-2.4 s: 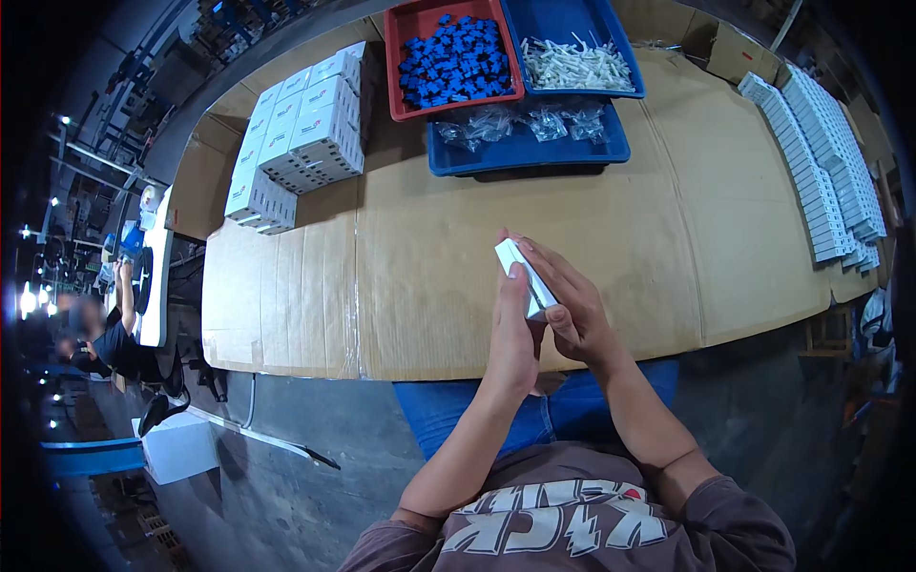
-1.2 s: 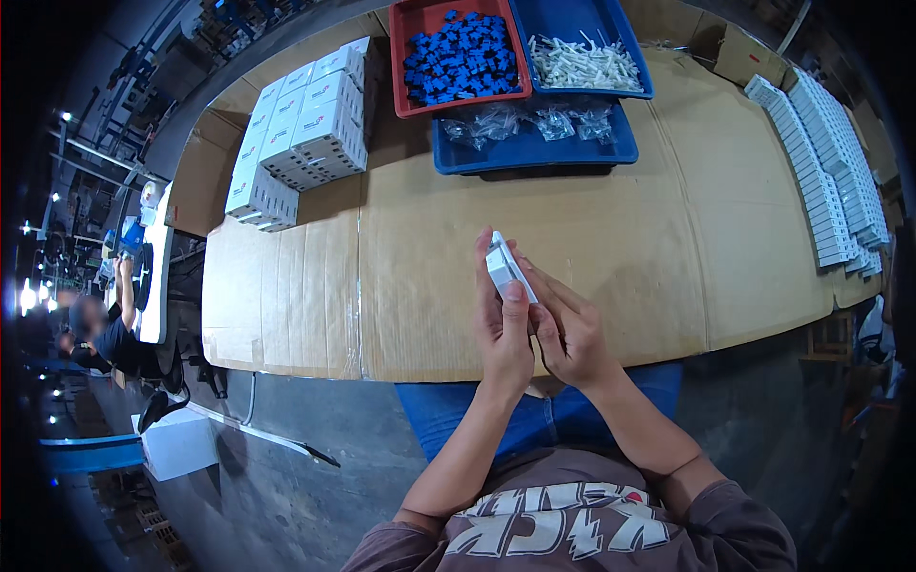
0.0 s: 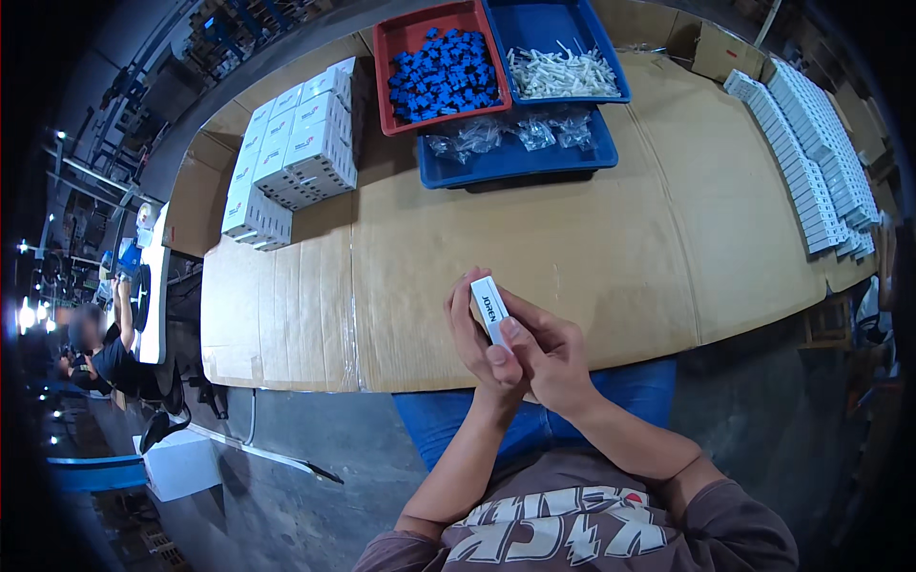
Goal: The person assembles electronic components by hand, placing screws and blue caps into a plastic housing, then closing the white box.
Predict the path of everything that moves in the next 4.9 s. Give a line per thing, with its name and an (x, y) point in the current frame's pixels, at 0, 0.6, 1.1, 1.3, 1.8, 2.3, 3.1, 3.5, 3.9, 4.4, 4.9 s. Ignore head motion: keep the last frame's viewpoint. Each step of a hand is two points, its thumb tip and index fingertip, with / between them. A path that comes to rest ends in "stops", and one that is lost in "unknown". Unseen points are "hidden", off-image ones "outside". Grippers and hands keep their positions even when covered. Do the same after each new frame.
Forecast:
small white product box: (494, 315) (497, 340) (492, 300) (525, 300) (532, 312) (522, 305) (516, 300) (522, 299) (517, 306) (516, 300) (527, 281)
left hand: (505, 337)/(466, 273) (507, 361)/(469, 289) (482, 332)/(463, 259) (481, 288)/(514, 263) (495, 289)/(541, 276) (485, 280)/(524, 269) (493, 287)/(521, 278) (501, 286)/(528, 278) (498, 292)/(522, 283) (493, 290)/(519, 283) (551, 303)/(514, 263)
right hand: (501, 323)/(493, 290) (518, 339)/(496, 305) (535, 347)/(524, 282) (533, 347)/(535, 268) (533, 357)/(523, 277) (526, 346)/(510, 268) (520, 342)/(508, 265) (528, 341)/(513, 266) (533, 341)/(510, 273) (540, 324)/(508, 269) (585, 291)/(524, 253)

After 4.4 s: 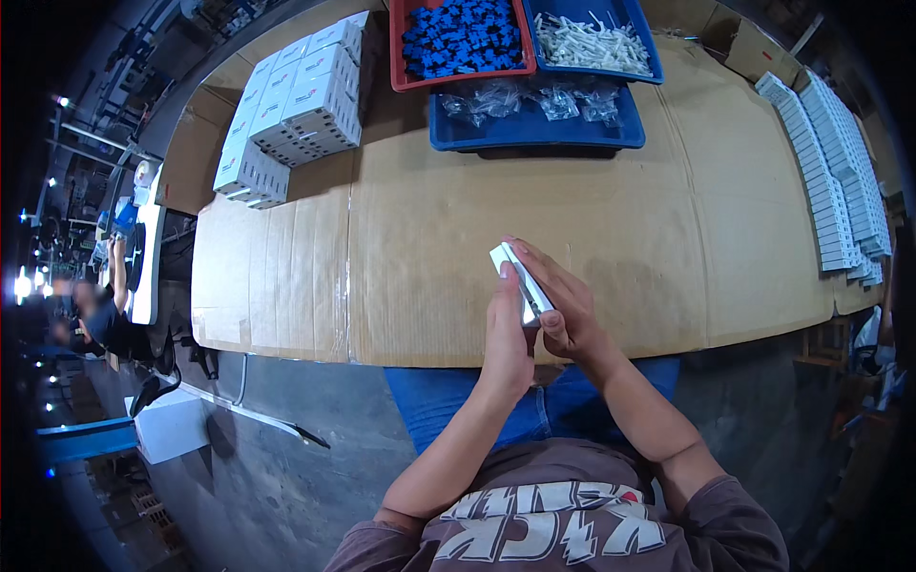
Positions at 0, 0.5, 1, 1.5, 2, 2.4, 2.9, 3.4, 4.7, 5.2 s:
small white product box: (524, 283) (538, 263) (491, 275) (494, 280) (482, 279) (506, 288) (487, 287) (494, 293) (518, 317) (505, 317)
left hand: (499, 270)/(528, 262) (562, 290)/(524, 241) (476, 266)/(499, 251) (479, 274)/(509, 269) (466, 276)/(477, 246) (532, 326)/(486, 254) (448, 297)/(468, 241) (470, 331)/(476, 243) (534, 348)/(504, 269) (514, 341)/(491, 280)
right hand: (550, 315)/(519, 248) (603, 283)/(538, 232) (518, 307)/(510, 267) (525, 304)/(518, 272) (517, 314)/(504, 280) (526, 291)/(506, 271) (496, 331)/(500, 274) (510, 339)/(512, 282) (536, 289)/(511, 285) (515, 321)/(494, 295)

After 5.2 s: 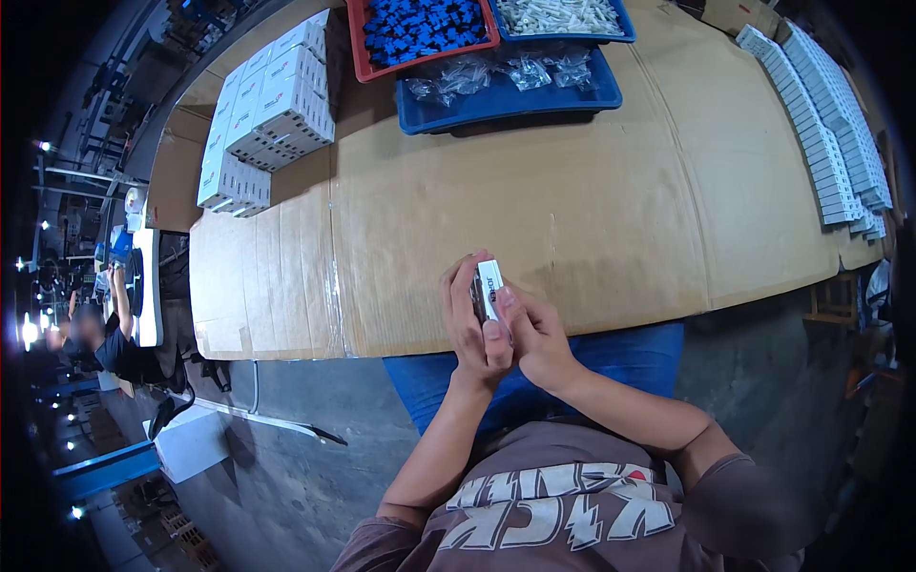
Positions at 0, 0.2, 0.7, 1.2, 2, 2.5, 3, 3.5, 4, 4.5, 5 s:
small white product box: (491, 293) (487, 308) (483, 314) (476, 268) (542, 256) (491, 262) (495, 260) (497, 265) (512, 266) (474, 272) (474, 282)
left hand: (500, 316)/(474, 257) (489, 330)/(471, 264) (482, 335)/(460, 266) (451, 280)/(451, 234) (537, 283)/(519, 244) (474, 260)/(485, 243) (499, 264)/(504, 248) (494, 271)/(500, 251) (532, 306)/(466, 220) (460, 285)/(433, 218) (461, 329)/(430, 221)
right hand: (502, 296)/(480, 271) (503, 303)/(478, 277) (502, 300)/(474, 302) (507, 318)/(508, 245) (590, 282)/(534, 225) (527, 296)/(515, 247) (531, 281)/(518, 252) (529, 283)/(515, 255) (524, 269)/(507, 248) (491, 323)/(483, 253) (499, 331)/(485, 261)

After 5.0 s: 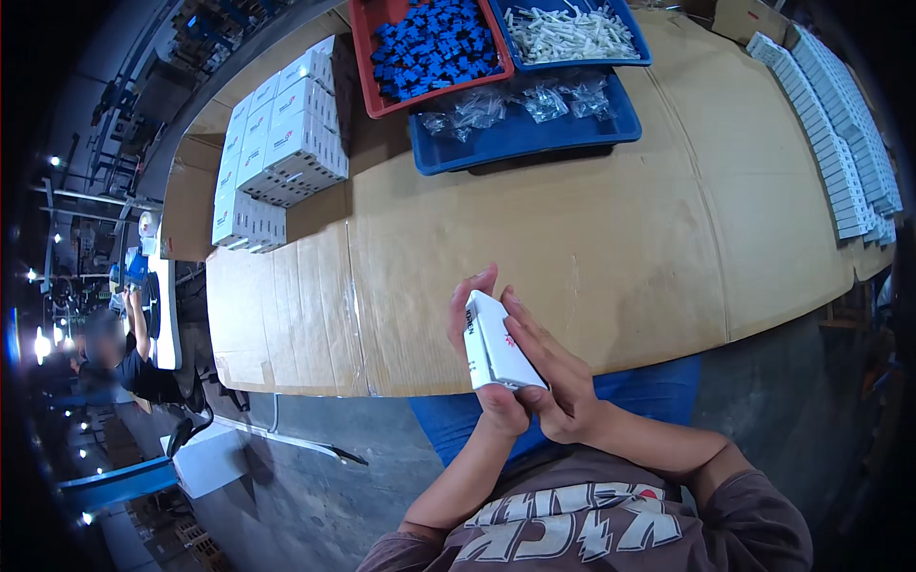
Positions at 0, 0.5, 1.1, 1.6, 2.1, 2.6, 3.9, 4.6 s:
small white product box: (499, 345) (521, 319) (532, 329) (528, 333) (530, 325) (540, 336) (511, 313) (491, 323)
left hand: (489, 400)/(454, 278) (548, 361)/(462, 262) (549, 362)/(518, 284) (552, 369)/(509, 285) (489, 316)/(521, 284) (503, 320)/(546, 304) (498, 311)/(526, 298) (480, 322)/(497, 301)
right hand: (524, 389)/(510, 320) (557, 297)/(523, 284) (532, 338)/(531, 288) (541, 335)/(525, 295) (529, 385)/(533, 295) (538, 385)/(536, 297) (543, 336)/(533, 304) (527, 348)/(512, 311)

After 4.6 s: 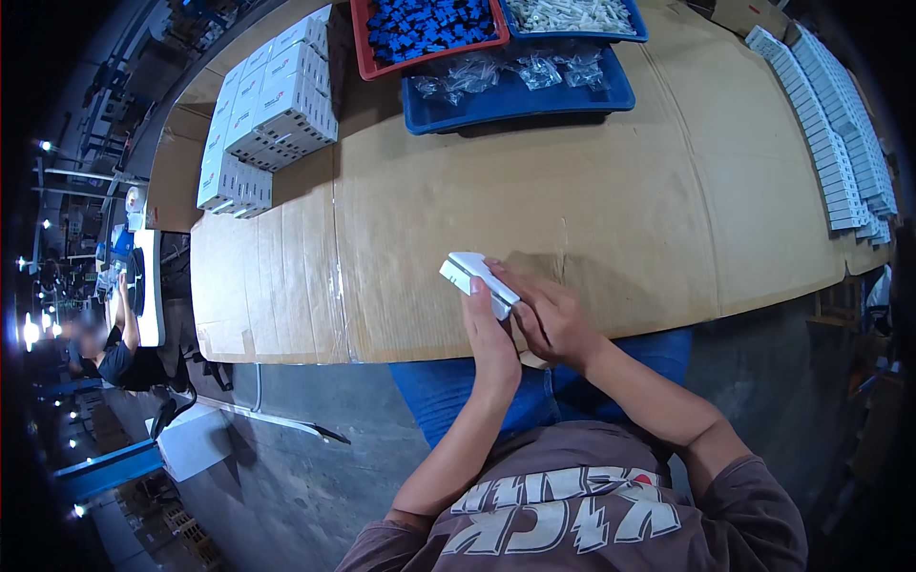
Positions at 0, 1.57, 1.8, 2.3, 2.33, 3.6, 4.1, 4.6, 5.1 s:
small white product box: (479, 282) (490, 288) (499, 298) (513, 305) (512, 302) (499, 273) (540, 298) (552, 261) (498, 266)
left hand: (468, 280)/(486, 263) (470, 327)/(469, 251) (476, 349)/(469, 258) (528, 347)/(478, 243) (528, 344)/(477, 242) (512, 320)/(463, 237) (486, 271)/(547, 260) (531, 279)/(529, 240) (487, 259)/(474, 234)
right hand: (516, 308)/(502, 268) (526, 320)/(511, 269) (542, 268)/(510, 260) (541, 260)/(514, 265) (541, 257)/(515, 260) (530, 309)/(512, 266) (534, 341)/(530, 267) (587, 286)/(546, 235) (539, 301)/(525, 258)

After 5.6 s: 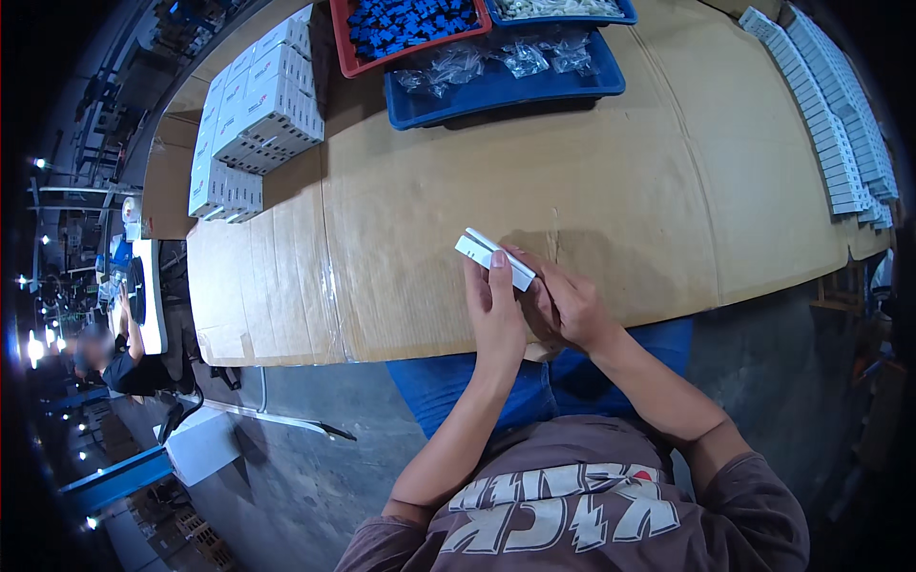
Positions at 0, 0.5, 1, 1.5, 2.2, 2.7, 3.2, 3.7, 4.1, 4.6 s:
small white product box: (495, 259) (500, 262) (497, 265) (505, 270) (471, 284) (482, 277) (501, 272) (497, 285) (499, 291) (500, 255)
left hand: (495, 255)/(496, 241) (500, 255)/(502, 241) (494, 259)/(486, 236) (532, 315)/(469, 225) (429, 318)/(447, 232) (449, 309)/(459, 230) (507, 297)/(461, 228) (527, 309)/(480, 240) (498, 312)/(480, 250) (533, 293)/(473, 230)
right hand: (534, 283)/(523, 257) (540, 282)/(528, 256) (536, 283)/(522, 255) (520, 270)/(506, 252) (487, 331)/(489, 261) (516, 316)/(495, 263) (522, 263)/(498, 252) (502, 279)/(495, 252) (507, 296)/(495, 268) (526, 261)/(510, 248)

